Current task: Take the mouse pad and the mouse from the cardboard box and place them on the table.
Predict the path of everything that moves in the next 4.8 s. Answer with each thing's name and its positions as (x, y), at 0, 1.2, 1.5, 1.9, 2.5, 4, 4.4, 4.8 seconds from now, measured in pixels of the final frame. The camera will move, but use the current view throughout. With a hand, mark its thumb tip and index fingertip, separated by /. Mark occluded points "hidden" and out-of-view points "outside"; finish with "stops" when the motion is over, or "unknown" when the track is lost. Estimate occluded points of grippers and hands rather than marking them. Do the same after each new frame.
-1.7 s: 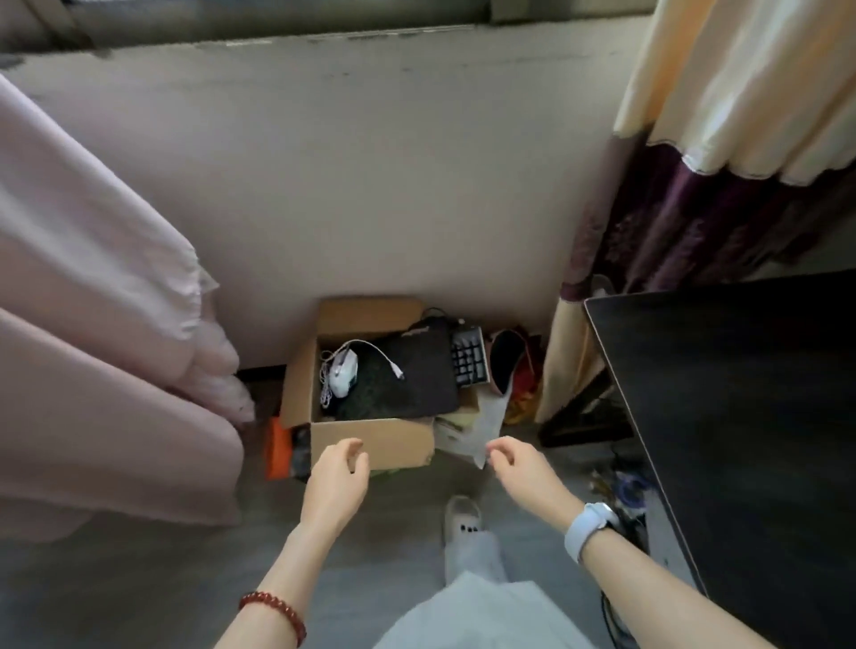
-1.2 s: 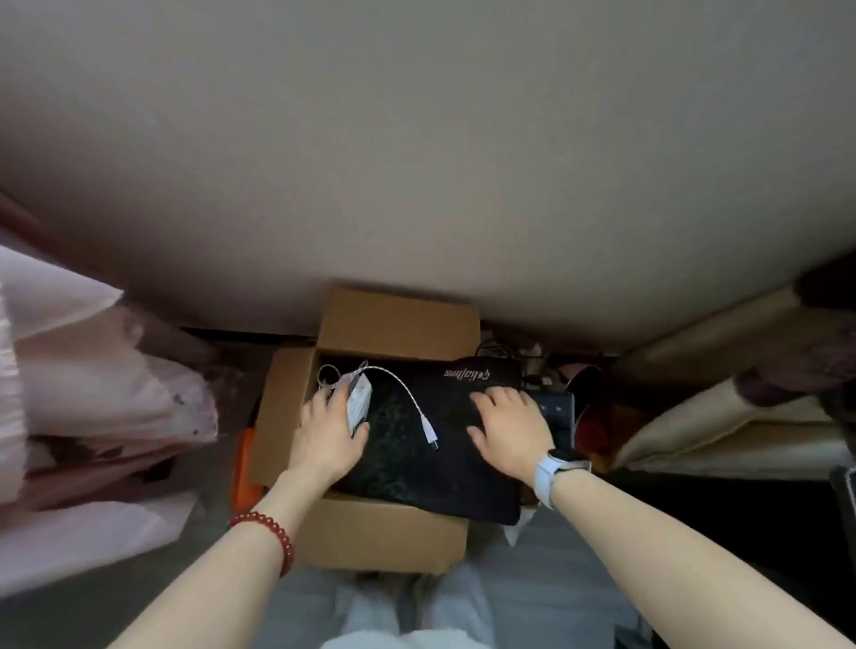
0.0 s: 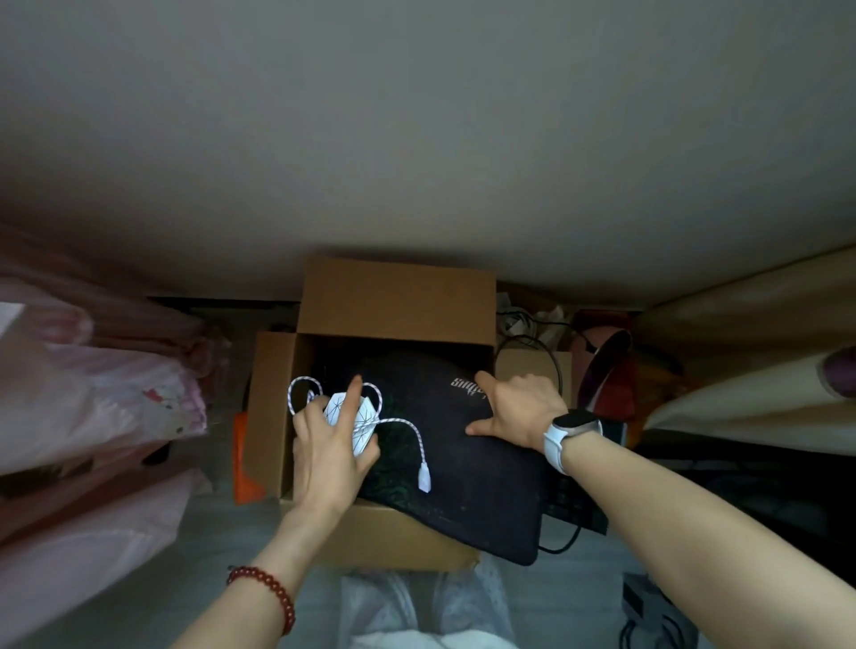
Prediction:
white wired mouse: (350, 423) hidden hidden hidden outside hidden hidden hidden
black mouse pad with green pattern: (441, 455) hidden hidden hidden outside outside hidden hidden
black wired keyboard: (572, 488) outside hidden outside outside outside stops
right hand: (464, 423)/(482, 379) outside unknown

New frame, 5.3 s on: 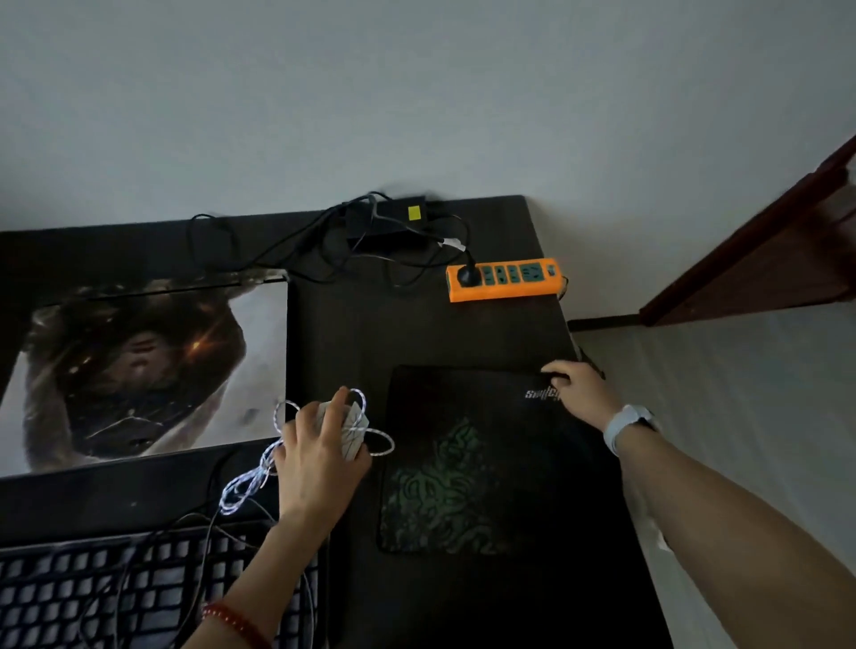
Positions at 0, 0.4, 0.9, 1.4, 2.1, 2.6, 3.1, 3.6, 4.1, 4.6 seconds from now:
white wired mouse: (342, 431) (364, 424) (361, 433) (360, 438) (410, 457) (393, 445) (434, 471) (492, 403) (477, 442) (473, 457)
black mouse pad with green pattern: (492, 462) (483, 467) (476, 467) (473, 465) stops
left hand: (364, 447)/(342, 388) (381, 443)/(358, 386) (378, 452)/(355, 396) (378, 454)/(355, 398) (421, 429)/(387, 398) (336, 471)/(312, 431) (334, 411)/(328, 405) (380, 347)/(373, 326) (374, 407)/(377, 372) (372, 453)/(374, 418)
right hand: (554, 377)/(537, 372) (530, 368)/(542, 333) (536, 444)/(580, 427) (533, 445)/(579, 432) (441, 438)/(433, 427) (370, 470)/(423, 407) (434, 478)/(449, 410) (482, 432)/(524, 370) (469, 425)/(503, 384) (450, 436)/(438, 402)

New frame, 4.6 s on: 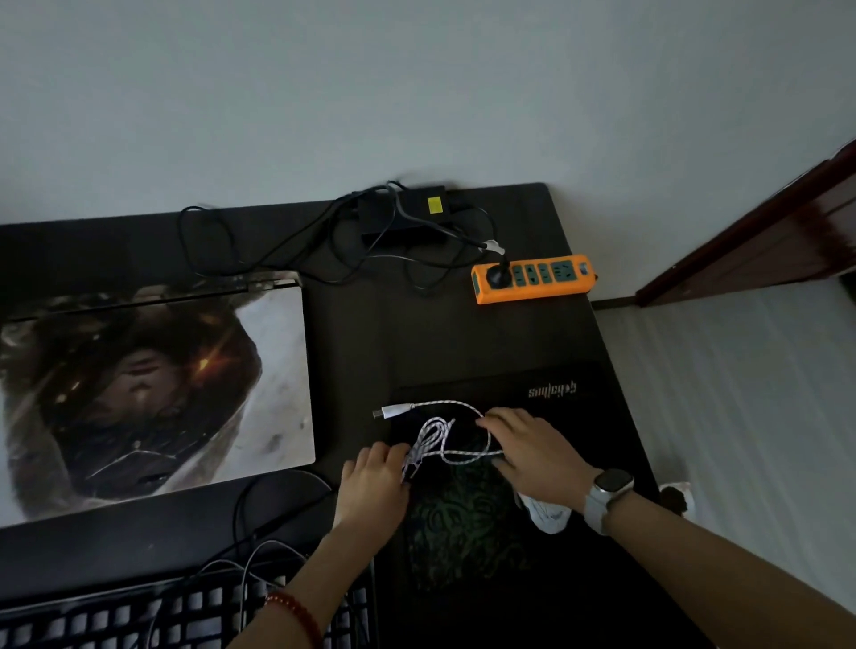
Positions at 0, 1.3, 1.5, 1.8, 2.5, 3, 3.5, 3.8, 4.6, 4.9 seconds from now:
left hand: (408, 473)/(405, 435) (372, 357)/(372, 351) (341, 315)/(331, 306) (308, 332)/(293, 307) (284, 376)/(266, 348) stops
right hand: (491, 454)/(475, 416) (439, 318)/(442, 323) (421, 310)/(407, 285) (384, 324)/(375, 315) (345, 361)/(335, 346) (336, 375)/(334, 367) (339, 373)/(332, 369) (337, 376)/(330, 371) (338, 364)/(328, 365) (332, 384)/(328, 371)

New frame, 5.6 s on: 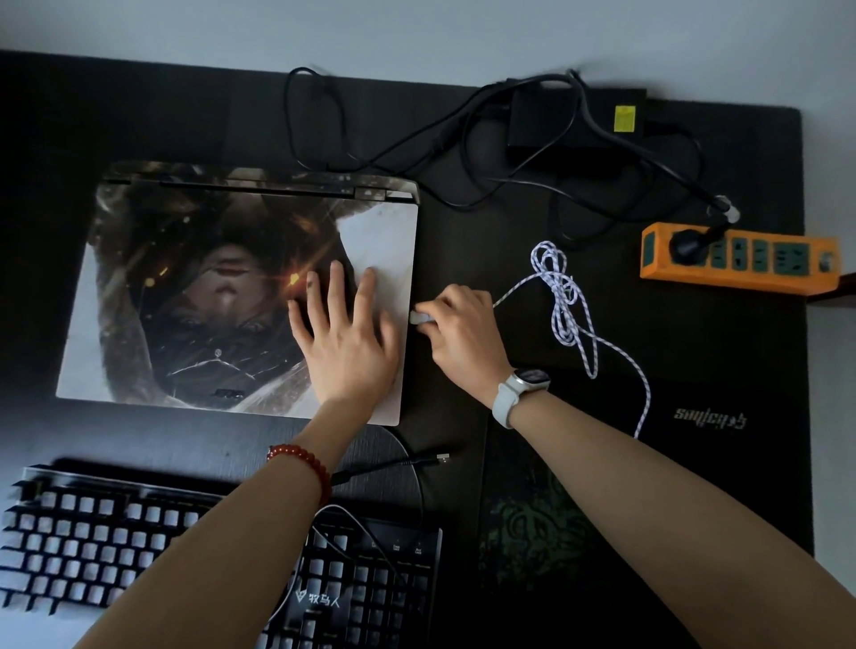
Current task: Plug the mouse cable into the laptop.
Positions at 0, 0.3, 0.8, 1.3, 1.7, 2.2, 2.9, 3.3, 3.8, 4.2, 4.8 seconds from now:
left hand: (380, 314)/(365, 275) (378, 316)/(367, 274) (343, 559)/(295, 481) (277, 553)/(273, 543) (94, 504)/(121, 487) outside outside outside/(1, 385) outside outside outside
right hand: (428, 328)/(423, 313) (434, 348)/(432, 307) (404, 493)/(414, 445) (412, 481)/(407, 465) (338, 445)/(321, 443) (32, 403)/(71, 410) (31, 355)/(61, 356) (4, 366)/(40, 363) (22, 288)/(44, 267) (1, 358)/(23, 323) (3, 344)/(18, 323)

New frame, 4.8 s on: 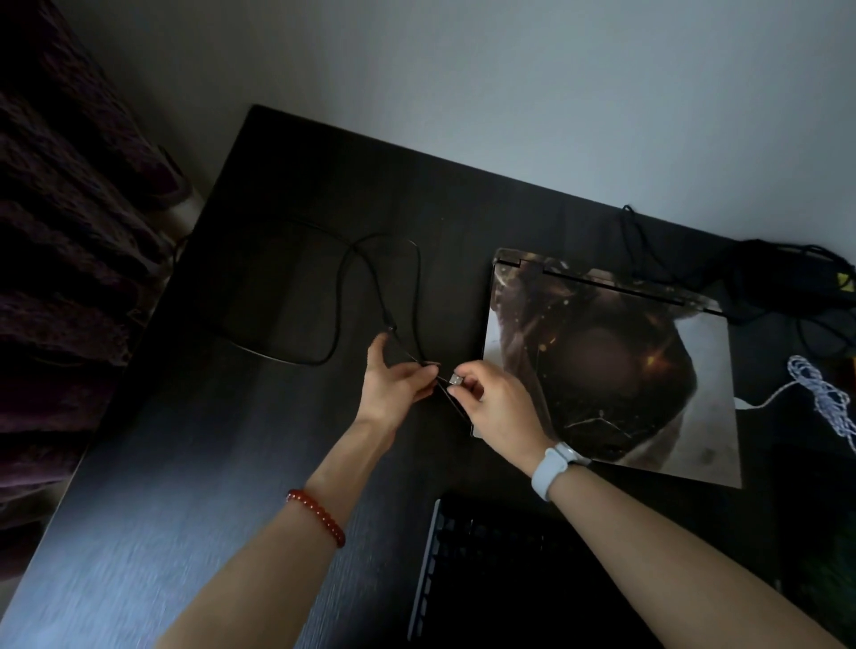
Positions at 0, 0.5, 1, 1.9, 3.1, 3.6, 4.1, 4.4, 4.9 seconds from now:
left hand: (433, 369)/(392, 332) (442, 360)/(449, 345) (451, 343)/(455, 331) (451, 350)/(459, 337) (455, 357)/(462, 344) (455, 334)/(454, 332) (453, 346)/(455, 348) (453, 359)/(452, 348) (459, 350)/(455, 340)
right hand: (449, 386)/(453, 369) (472, 371)/(471, 351) (516, 352)/(527, 321) stops

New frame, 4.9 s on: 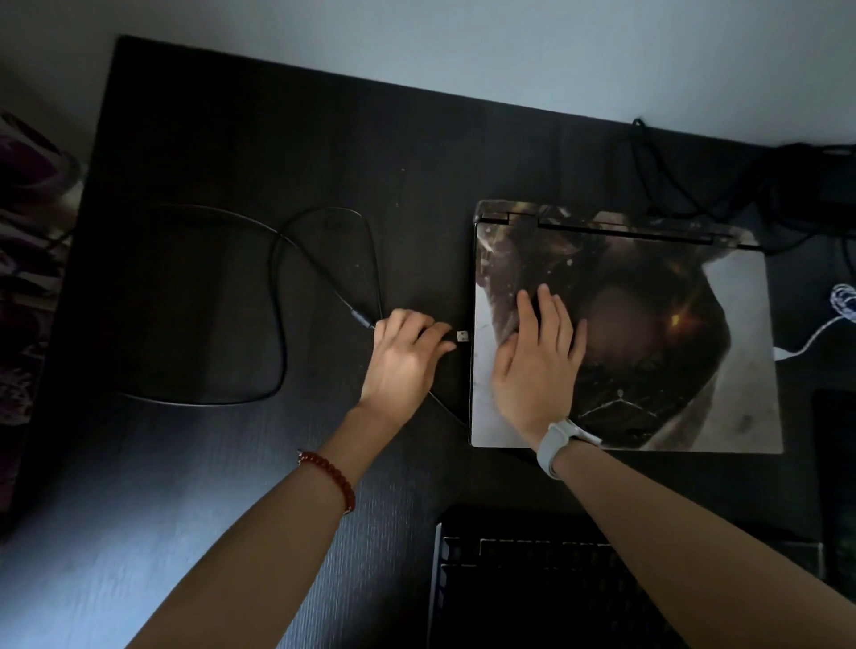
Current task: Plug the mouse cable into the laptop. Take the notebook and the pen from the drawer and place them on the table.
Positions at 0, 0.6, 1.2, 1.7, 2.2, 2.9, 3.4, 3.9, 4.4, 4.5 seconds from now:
left hand: (445, 339)/(439, 326) (440, 342)/(438, 328) (445, 340)/(443, 324) (449, 338)/(449, 324) (451, 337)/(450, 327) (453, 334)/(455, 312) (785, 535)/(753, 477) outside outside outside
right hand: (513, 337)/(525, 296) (510, 337)/(524, 296) (511, 336)/(525, 295) (512, 335)/(525, 295) (511, 337)/(524, 297) (506, 340)/(515, 297) outside/(839, 571) outside outside outside

